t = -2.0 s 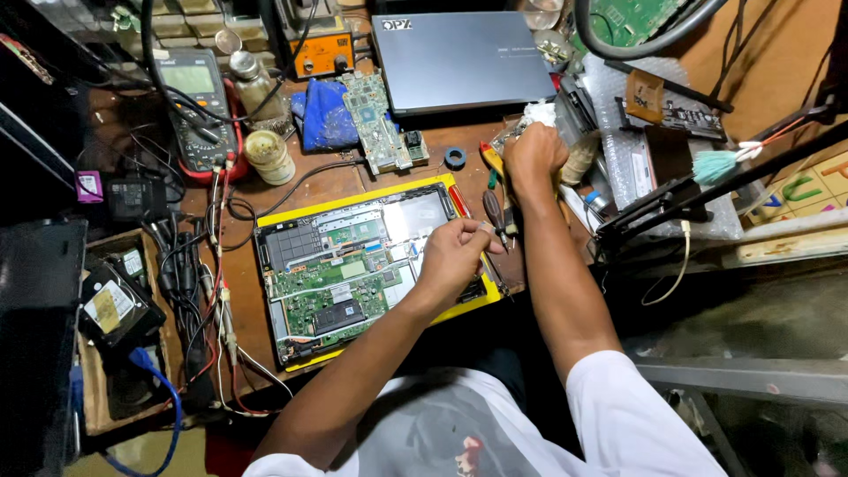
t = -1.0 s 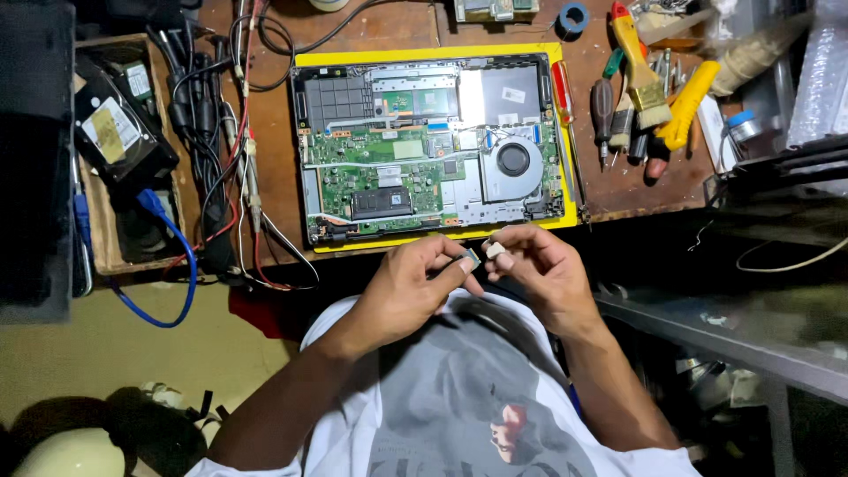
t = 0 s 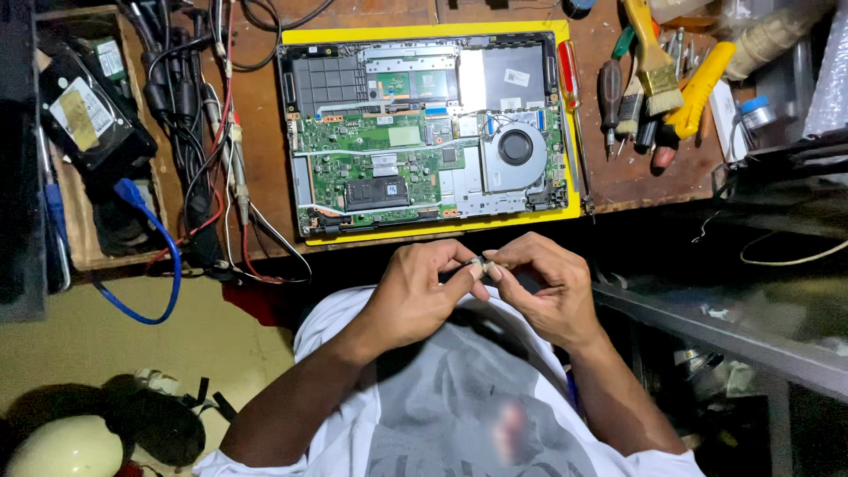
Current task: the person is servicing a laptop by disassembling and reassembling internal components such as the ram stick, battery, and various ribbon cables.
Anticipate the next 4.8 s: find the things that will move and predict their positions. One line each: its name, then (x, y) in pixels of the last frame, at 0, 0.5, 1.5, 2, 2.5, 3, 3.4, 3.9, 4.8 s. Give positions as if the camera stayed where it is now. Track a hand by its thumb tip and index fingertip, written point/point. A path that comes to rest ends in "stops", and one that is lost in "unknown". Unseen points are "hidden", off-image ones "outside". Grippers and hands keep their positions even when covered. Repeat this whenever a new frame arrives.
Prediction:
black M.2 SSD stick: (472, 264) (469, 272) (466, 276) (443, 275) (431, 233) (422, 234) (434, 235) (433, 246) (433, 246)
small white eraser: (489, 266) (483, 261) (488, 270) (475, 273) (480, 263) (484, 253) (484, 250) (477, 263) (471, 268)
left hand: (475, 270)/(483, 275) (474, 280)/(485, 290) (465, 280)/(472, 295) (469, 298)/(462, 252) (478, 247)/(470, 265) (448, 233)/(455, 263) (462, 234)/(464, 265) (461, 246)/(467, 273) (464, 246)/(465, 278)
right hand: (489, 264)/(489, 263) (483, 259)/(482, 256) (496, 266)/(489, 259) (467, 282)/(462, 276) (473, 242)/(469, 242) (495, 258)/(483, 235) (485, 258)/(487, 239) (479, 266)/(480, 257) (474, 274)/(474, 267)

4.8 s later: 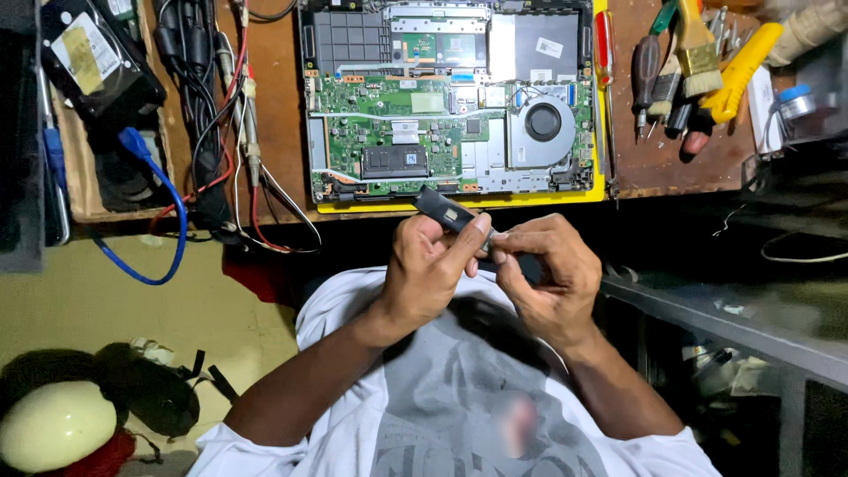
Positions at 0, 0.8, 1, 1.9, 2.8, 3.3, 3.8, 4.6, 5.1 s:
right hand: (497, 248)/(497, 241) (513, 254)/(513, 247) (512, 248)/(512, 241) (503, 253)/(500, 249) (501, 257)/(501, 252) (505, 258)/(504, 253) (505, 251)/(505, 249) stops

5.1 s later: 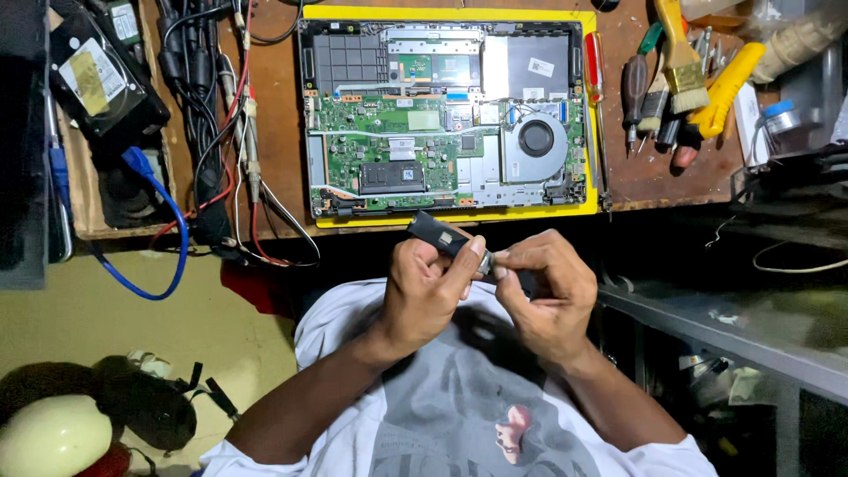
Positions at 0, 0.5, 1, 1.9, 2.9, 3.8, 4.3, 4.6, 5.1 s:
black M.2 SSD stick: (450, 240) (452, 240) (451, 238) (450, 239) (449, 268) (444, 250) stops
small white eraser: (493, 261) (490, 271) (486, 275) (490, 267) hidden (486, 272) (482, 275) stops
left hand: (481, 242)/(481, 272) (482, 241)/(481, 270) (482, 241)/(479, 273) (479, 241)/(477, 272) (484, 268)/(485, 259) (478, 251)/(485, 252) stops
right hand: (499, 264)/(499, 261) (493, 273)/(494, 271) (489, 281)/(489, 276) (495, 269)/(494, 265) (484, 289)/(489, 284) (491, 272)/(489, 270) (486, 279)/(486, 279) stops

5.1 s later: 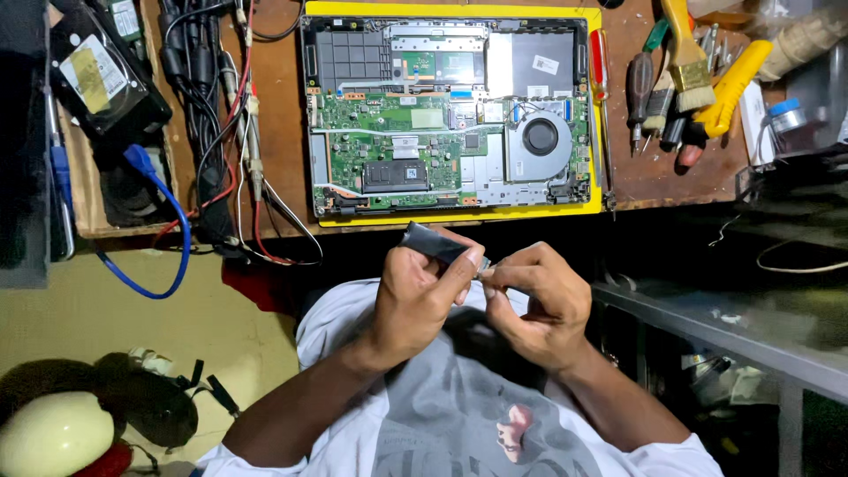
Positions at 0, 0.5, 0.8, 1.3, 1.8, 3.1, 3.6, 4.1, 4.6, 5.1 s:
small white eraser: (484, 278) (485, 271) (481, 279) (501, 248) (484, 282) (495, 262) (492, 265) (483, 276) stops
right hand: (486, 283)/(488, 284) (492, 273)/(490, 276) (486, 284)/(485, 284) (507, 250)/(504, 248) (487, 283)/(487, 281) (499, 266)/(497, 263) (496, 270)/(493, 265) (486, 280)/(484, 277) stops

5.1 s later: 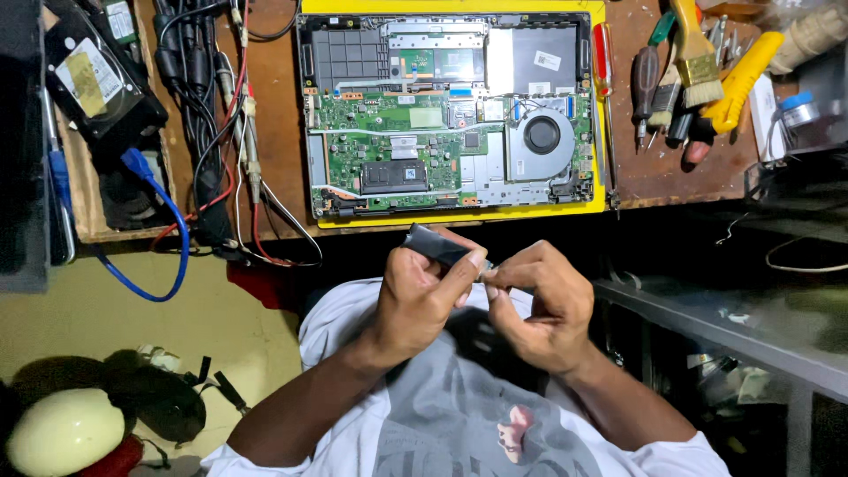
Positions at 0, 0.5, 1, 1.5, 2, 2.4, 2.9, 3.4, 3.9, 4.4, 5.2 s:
black M.2 SSD stick: (445, 249) (445, 251) (443, 254) (436, 247) (441, 248) (463, 234) (463, 231) (445, 246) (463, 254) (450, 197) (430, 146)
small white eraser: (486, 280) (490, 267) (512, 258) (505, 251) (511, 237) (639, 107) (626, 58) stops
left hand: (480, 255)/(483, 252) (482, 256)/(485, 252) (477, 256)/(483, 252) (469, 244)/(471, 241) (475, 249)/(478, 246) (495, 236)/(494, 235) (495, 229)/(495, 227) (472, 247)/(471, 247) (491, 255)/(494, 246) (458, 208)/(470, 167) (448, 148)/(450, 121)
right hand: (488, 284)/(487, 283) (496, 270)/(494, 269) (517, 260)/(516, 257) (509, 254)/(509, 250) (516, 238)/(514, 232) (651, 113)/(657, 109) (513, 245)/(519, 270) (503, 268)/(510, 293) (507, 241)/(474, 242) (501, 198)/(498, 172) (473, 150)/(469, 126)

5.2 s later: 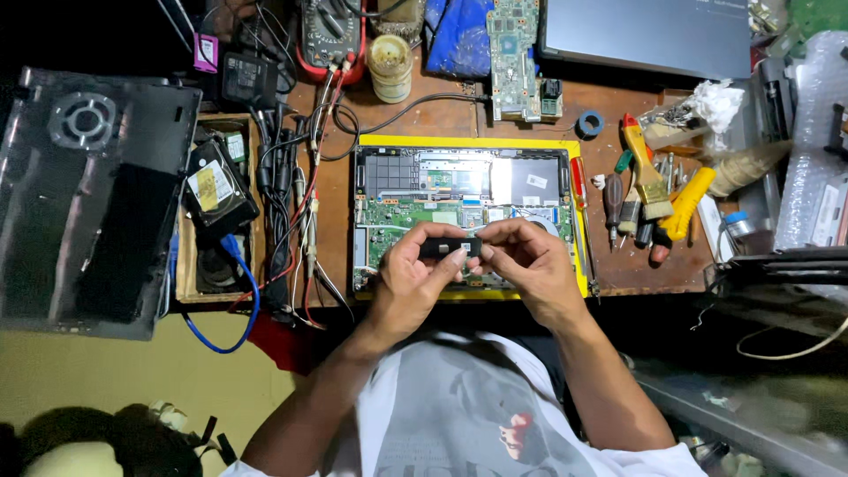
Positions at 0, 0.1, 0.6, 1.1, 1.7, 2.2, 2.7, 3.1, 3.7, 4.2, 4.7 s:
black M.2 SSD stick: (450, 248) (448, 246) (448, 250) (446, 247) (438, 220) (440, 218) (440, 218) (438, 217) (441, 217) (444, 217) (437, 218)
left hand: (464, 251)/(466, 231) (463, 248)/(465, 231) (461, 251)/(463, 237) (448, 255)/(449, 233) (437, 224)/(440, 213) (443, 225)/(446, 210) (441, 226)/(445, 212) (440, 226)/(443, 212) (446, 224)/(448, 212) (449, 224)/(451, 213) (427, 231)/(408, 199)
right hand: (482, 251)/(480, 234) (480, 253)/(477, 234) (470, 255)/(472, 238) (464, 247)/(466, 233) (536, 216)/(522, 215) (536, 218)/(522, 218) (536, 218)/(524, 218) (535, 219)/(522, 218) stops

